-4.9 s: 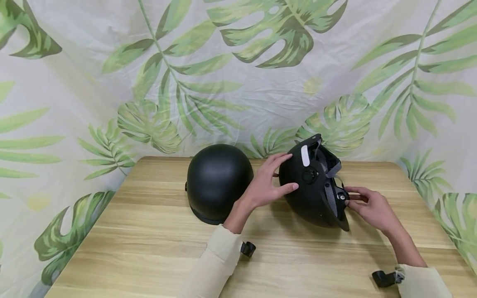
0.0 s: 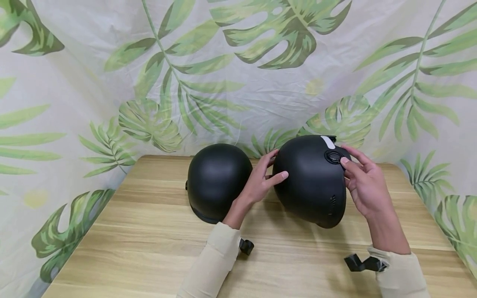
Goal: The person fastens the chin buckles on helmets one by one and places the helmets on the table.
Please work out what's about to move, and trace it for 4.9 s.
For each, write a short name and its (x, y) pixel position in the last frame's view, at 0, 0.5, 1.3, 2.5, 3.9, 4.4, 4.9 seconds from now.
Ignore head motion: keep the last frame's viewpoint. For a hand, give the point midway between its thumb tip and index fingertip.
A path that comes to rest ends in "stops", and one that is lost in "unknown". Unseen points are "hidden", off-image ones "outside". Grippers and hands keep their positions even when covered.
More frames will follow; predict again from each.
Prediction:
black helmet with white sticker: (311, 180) (309, 179) (317, 180) (318, 184) (309, 189) stops
left hand: (274, 159) (274, 156) (276, 163) (278, 165) (274, 167) (275, 170) (279, 174)
right hand: (329, 152) (331, 153) (340, 158) (340, 163) (330, 169) stops

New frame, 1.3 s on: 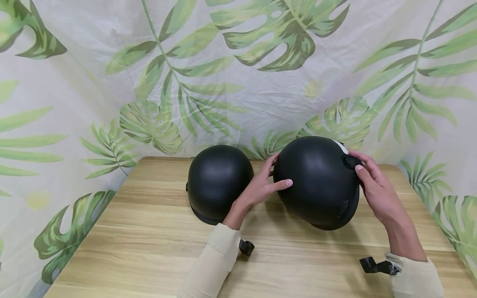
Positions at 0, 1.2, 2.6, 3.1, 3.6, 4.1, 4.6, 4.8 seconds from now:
black helmet with white sticker: (316, 181) (317, 184) (308, 190) (309, 189) (309, 192) (310, 185) stops
left hand: (276, 164) (278, 166) (274, 168) (275, 171) (279, 175) (277, 172) stops
right hand: (339, 159) (339, 164) (329, 169) stops

